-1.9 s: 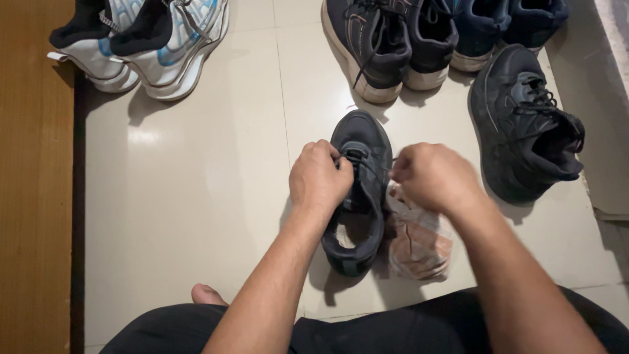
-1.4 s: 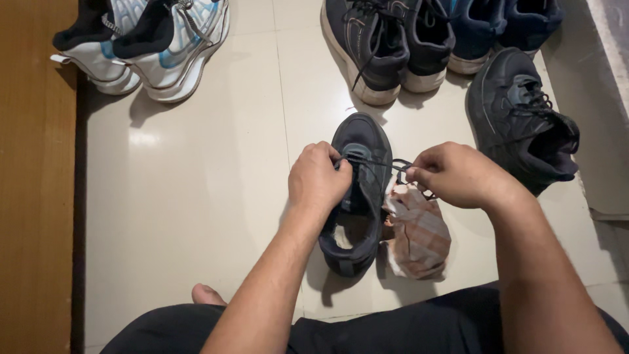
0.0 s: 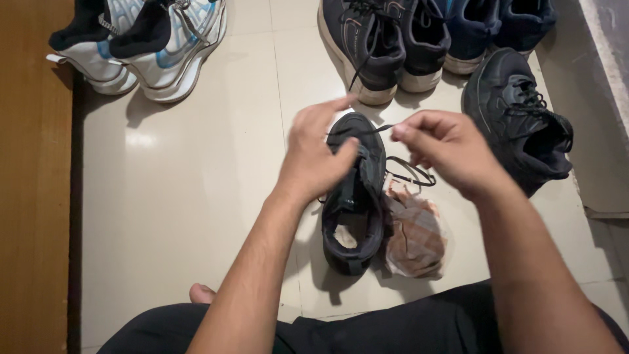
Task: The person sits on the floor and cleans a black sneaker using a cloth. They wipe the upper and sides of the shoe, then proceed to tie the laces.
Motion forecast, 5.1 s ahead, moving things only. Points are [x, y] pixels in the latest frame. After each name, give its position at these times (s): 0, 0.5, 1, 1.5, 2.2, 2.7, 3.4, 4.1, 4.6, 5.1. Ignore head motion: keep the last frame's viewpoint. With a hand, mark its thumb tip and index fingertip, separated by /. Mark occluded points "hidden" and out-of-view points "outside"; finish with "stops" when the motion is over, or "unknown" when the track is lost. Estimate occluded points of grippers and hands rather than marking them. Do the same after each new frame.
black shoelace: [383, 131] [338, 105] [358, 129] [351, 105] [352, 147] [324, 165] [330, 152] [324, 148] [324, 140] [319, 135]
left hand: [347, 142]/[348, 106] [275, 98]/[288, 97] [307, 117]/[278, 80] [315, 104]/[320, 104] [363, 149]/[361, 158] [333, 134]/[333, 138] [325, 126]/[332, 124] [331, 143]/[339, 135] [344, 161]/[334, 166] [363, 155]/[363, 152]
right hand: [399, 130]/[396, 137] [415, 121]/[414, 131] [401, 122]/[400, 131] [398, 129]/[398, 138] [373, 154]/[376, 158] [513, 237]/[514, 252] [473, 95]/[385, 114] [361, 188]/[374, 164] [371, 175]/[373, 162] [367, 159]/[368, 149]

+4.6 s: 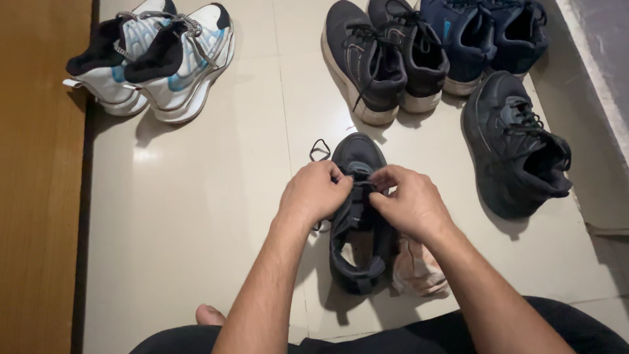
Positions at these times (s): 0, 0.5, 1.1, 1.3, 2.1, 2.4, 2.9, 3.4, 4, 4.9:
black shoelace: [326, 161] [322, 158] [317, 160] [310, 177] [311, 180] [310, 179] [311, 180] [311, 181] [312, 180] [400, 190]
left hand: [346, 182]/[336, 187] [365, 177]/[365, 174] [362, 178]/[360, 166] [363, 181]/[358, 163] [364, 183]/[354, 158] [362, 184]/[351, 158] [364, 184]/[356, 158] [364, 185]/[356, 162] [368, 186]/[365, 158] [359, 190]/[337, 151]
right hand: [373, 196]/[374, 182] [368, 180]/[370, 171] [383, 192]/[380, 179] [385, 190]/[384, 173] [384, 191]/[388, 180] [386, 190]/[393, 180] [382, 191]/[389, 180] [380, 190]/[386, 181] [377, 180]/[379, 173] [434, 179]/[429, 163]

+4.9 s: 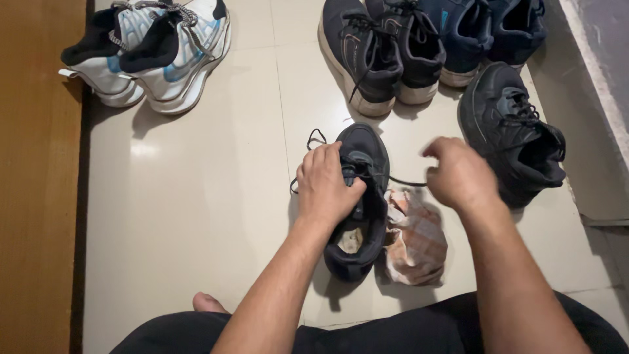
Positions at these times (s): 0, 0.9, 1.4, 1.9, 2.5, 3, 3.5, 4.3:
black sneaker: [358, 202] [359, 202] [358, 201] [356, 200] [360, 201] [357, 197] [351, 195] [343, 189]
black shoelace: [398, 181] [396, 174] [409, 177] [377, 172] [415, 178] [386, 173] [412, 170] [381, 158]
left hand: [358, 180]/[335, 142] [357, 183]/[322, 142] [356, 182]/[316, 142] [357, 180]/[319, 141] [356, 183]/[316, 146] [353, 179]/[321, 144] [344, 174]/[316, 145] [339, 170]/[309, 138]
right hand: [432, 170]/[427, 153] [394, 184]/[393, 161] [456, 187]/[446, 182] [377, 181]/[373, 162] [440, 186]/[443, 182] [396, 178]/[393, 172] [451, 180]/[445, 175] [379, 164]/[376, 142]

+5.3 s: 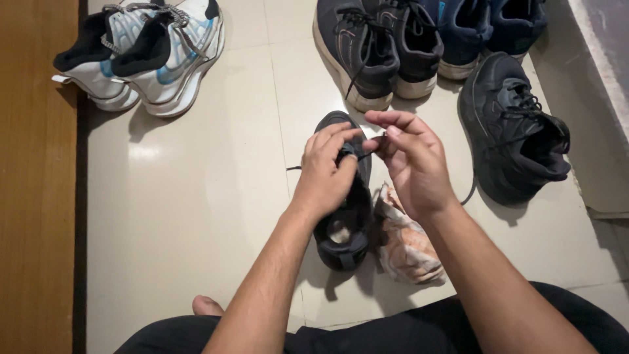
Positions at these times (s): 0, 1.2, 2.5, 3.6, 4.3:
black shoelace: [371, 150] [314, 161] [355, 176] [340, 130] [334, 138]
left hand: [351, 159]/[358, 132] [290, 144]/[289, 150] [360, 209]/[360, 222] [318, 131]/[299, 114] [360, 160]/[358, 155]
right hand: [396, 131]/[382, 117] [385, 144]/[384, 121] [365, 193]/[354, 187] [380, 131]/[368, 140] [365, 145]/[364, 142]

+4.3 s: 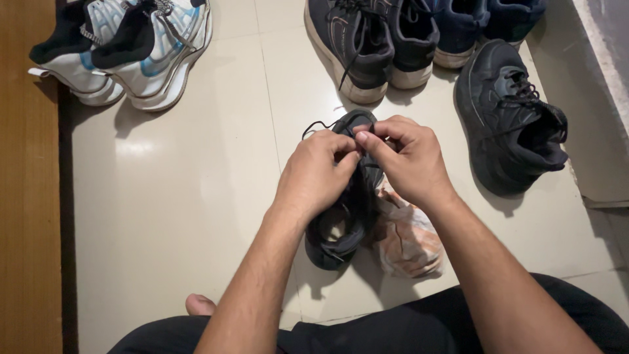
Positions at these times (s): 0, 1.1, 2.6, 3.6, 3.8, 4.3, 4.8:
black sneaker: [345, 192] [343, 192] [341, 194] [334, 180] stops
black shoelace: [329, 131] [325, 131] [319, 134] [324, 135] [344, 151] [349, 147] [393, 167]
left hand: [356, 154]/[354, 148] [336, 151]/[332, 148] [335, 178]/[323, 164] [327, 158]/[311, 157] stops
right hand: [362, 138]/[360, 135] [355, 168]/[349, 143] [347, 170]/[348, 146] [348, 166]/[352, 161] [377, 170]/[381, 167] [362, 160]/[365, 150] [423, 172]/[425, 165]

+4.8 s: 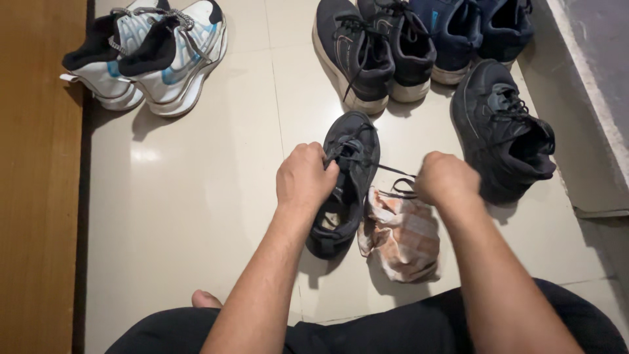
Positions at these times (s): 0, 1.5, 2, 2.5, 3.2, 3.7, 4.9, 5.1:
black shoelace: [396, 175] [384, 162] [376, 158] [356, 121] [323, 157] [295, 161] [264, 196] [263, 196]
left hand: [332, 163]/[321, 162] [317, 157]/[305, 159] [352, 155]/[344, 122] [296, 115]/[299, 130] [288, 100]/[307, 90] [216, 98]/[251, 102] [346, 161]/[346, 158] [346, 161]/[349, 160]
right hand: [424, 180]/[427, 174] [398, 168]/[408, 169] [372, 147]/[372, 150] [416, 135]/[423, 139] [345, 196]/[343, 203] [371, 154]/[362, 141] [369, 168]/[360, 163] [368, 168]/[359, 162]

